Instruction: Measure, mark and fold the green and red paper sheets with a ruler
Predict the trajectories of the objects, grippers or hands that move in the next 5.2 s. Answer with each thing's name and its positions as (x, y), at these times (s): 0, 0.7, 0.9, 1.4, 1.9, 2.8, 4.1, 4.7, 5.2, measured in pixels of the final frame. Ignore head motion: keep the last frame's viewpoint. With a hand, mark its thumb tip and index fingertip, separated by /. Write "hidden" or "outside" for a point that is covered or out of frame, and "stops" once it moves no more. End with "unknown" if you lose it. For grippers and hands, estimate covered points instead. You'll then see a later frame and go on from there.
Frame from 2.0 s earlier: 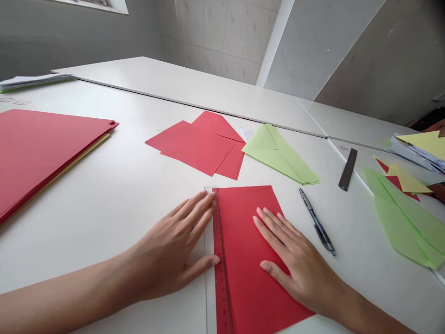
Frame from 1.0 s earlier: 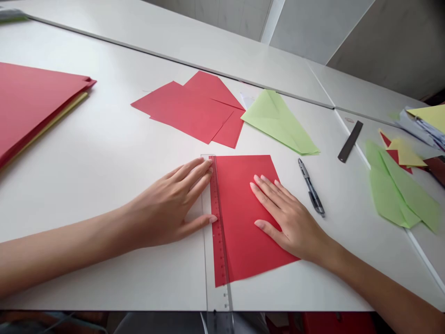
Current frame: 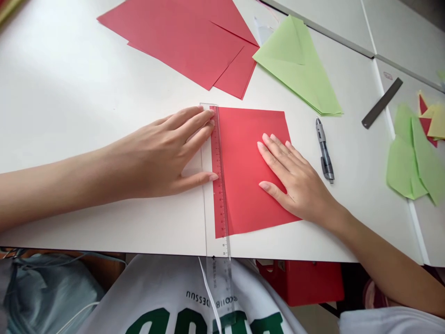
red paper sheet: (250, 167) (251, 166) (250, 167) (246, 176) (248, 179) (246, 181) (240, 186) (243, 183) (242, 183)
left hand: (219, 170)/(217, 124) (218, 172)/(216, 124) (218, 170)/(216, 125) (210, 173)/(213, 122) (204, 173)/(209, 122) (206, 168)/(212, 119) (210, 171)/(211, 124) stops
right hand: (260, 183)/(257, 143) (260, 183)/(257, 143) (260, 183)/(257, 142) (254, 183)/(252, 142) (271, 115)/(269, 111) (262, 140)/(243, 116) (233, 176)/(217, 154) (231, 182)/(217, 159) (231, 183)/(216, 160)

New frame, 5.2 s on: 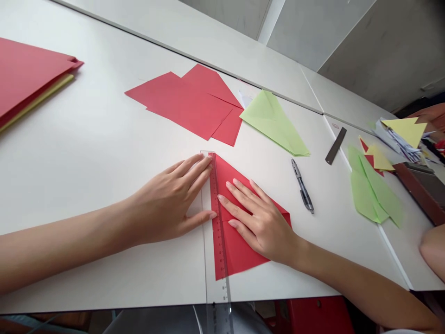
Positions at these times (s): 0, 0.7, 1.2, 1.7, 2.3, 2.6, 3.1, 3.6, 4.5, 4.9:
left hand: (216, 210)/(215, 167) (211, 210)/(211, 168) (211, 212)/(211, 166) (210, 210)/(210, 166) (214, 210)/(215, 167) (215, 208)/(215, 168) (216, 207)/(216, 170) (216, 207)/(214, 169) (216, 205)/(223, 172) (216, 209)/(227, 181)
right hand: (232, 220)/(218, 199) (230, 220)/(216, 200) (229, 220)/(218, 194) (229, 220)/(217, 194) (232, 220)/(221, 194) (234, 219)/(221, 195) (235, 219)/(222, 197) (233, 221)/(223, 199) (233, 223)/(222, 205) (253, 219)/(233, 200)

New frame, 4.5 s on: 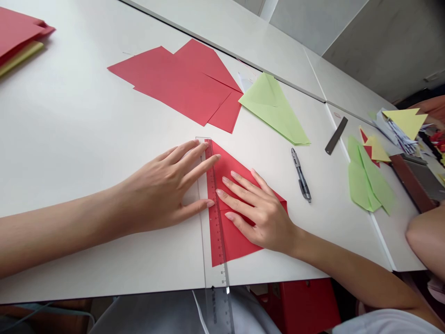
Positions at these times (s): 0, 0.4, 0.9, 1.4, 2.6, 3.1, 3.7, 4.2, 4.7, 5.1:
left hand: (212, 194)/(219, 160) (212, 199)/(223, 169) (212, 199)/(223, 169) (211, 200)/(224, 170) (206, 202)/(209, 155) (204, 202)/(210, 153) (208, 201)/(212, 155) (210, 201)/(220, 167) stops
right hand: (230, 212)/(218, 194) (250, 209)/(229, 189) (252, 198)/(224, 187) (251, 199)/(224, 190) (252, 201)/(218, 190) (248, 199)/(217, 191) (247, 200)/(220, 193) (246, 204)/(224, 200) stops

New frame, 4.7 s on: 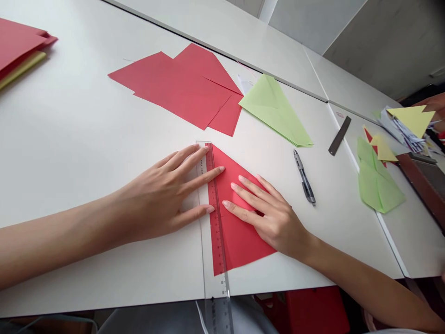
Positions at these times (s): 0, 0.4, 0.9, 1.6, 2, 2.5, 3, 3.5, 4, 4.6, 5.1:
left hand: (210, 206)/(224, 172) (211, 206)/(224, 171) (211, 205)/(223, 171) (212, 206)/(224, 172) (210, 205)/(224, 172) (211, 205)/(224, 171) (211, 205)/(224, 171) (207, 205)/(219, 170) (206, 207)/(218, 168) (207, 208)/(215, 172) (205, 208)/(216, 172)
right hand: (248, 209)/(226, 204) (249, 209)/(227, 204) (248, 209)/(226, 204) (238, 219)/(224, 204) (238, 212)/(225, 202) (238, 213)/(226, 202) (237, 213)/(225, 203) (236, 212)/(223, 194) (220, 195)/(215, 164) (202, 175)/(203, 141) (218, 222)/(217, 172)

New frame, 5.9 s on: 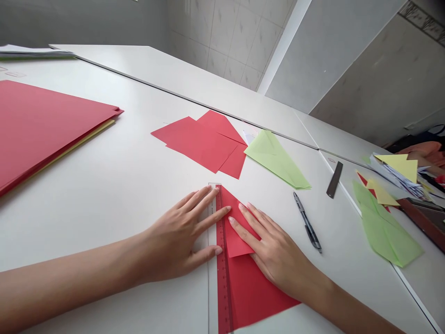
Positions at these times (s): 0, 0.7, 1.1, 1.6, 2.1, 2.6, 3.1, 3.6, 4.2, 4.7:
left hand: (218, 245)/(232, 209) (219, 243)/(232, 207) (222, 247)/(227, 201) (221, 245)/(227, 201) (220, 246)/(227, 201) (223, 244)/(228, 198) (226, 245)/(232, 203) (225, 244)/(233, 205) (227, 245)/(233, 206) (226, 241)/(237, 213)
right hand: (261, 243)/(230, 221) (258, 241)/(227, 224) (258, 240)/(227, 225) (259, 240)/(229, 224) (258, 241)/(229, 223) (257, 239)/(230, 227) (255, 254)/(238, 246) (258, 253)/(239, 246) (258, 254)/(237, 245) (249, 262)/(237, 242)

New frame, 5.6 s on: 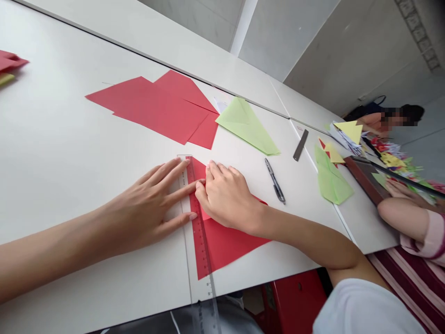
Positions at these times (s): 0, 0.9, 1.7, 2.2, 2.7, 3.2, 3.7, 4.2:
red paper sheet: (222, 223) (221, 214) (223, 214) (223, 213) (230, 204) (230, 209) (224, 220) (222, 222)
left hand: (191, 211)/(205, 186) (191, 215)/(210, 182) (193, 210)/(206, 183) (191, 206)/(208, 185) (191, 208)/(201, 177) (193, 207)/(203, 175) (193, 216)/(196, 172) (189, 215)/(200, 181)
right hand: (200, 182)/(205, 176) (269, 221)/(262, 200) (258, 214)/(251, 192) (260, 208)/(250, 185) (260, 185)/(254, 183) (254, 195)/(246, 175) (244, 208)/(219, 196) (221, 224)/(211, 194)

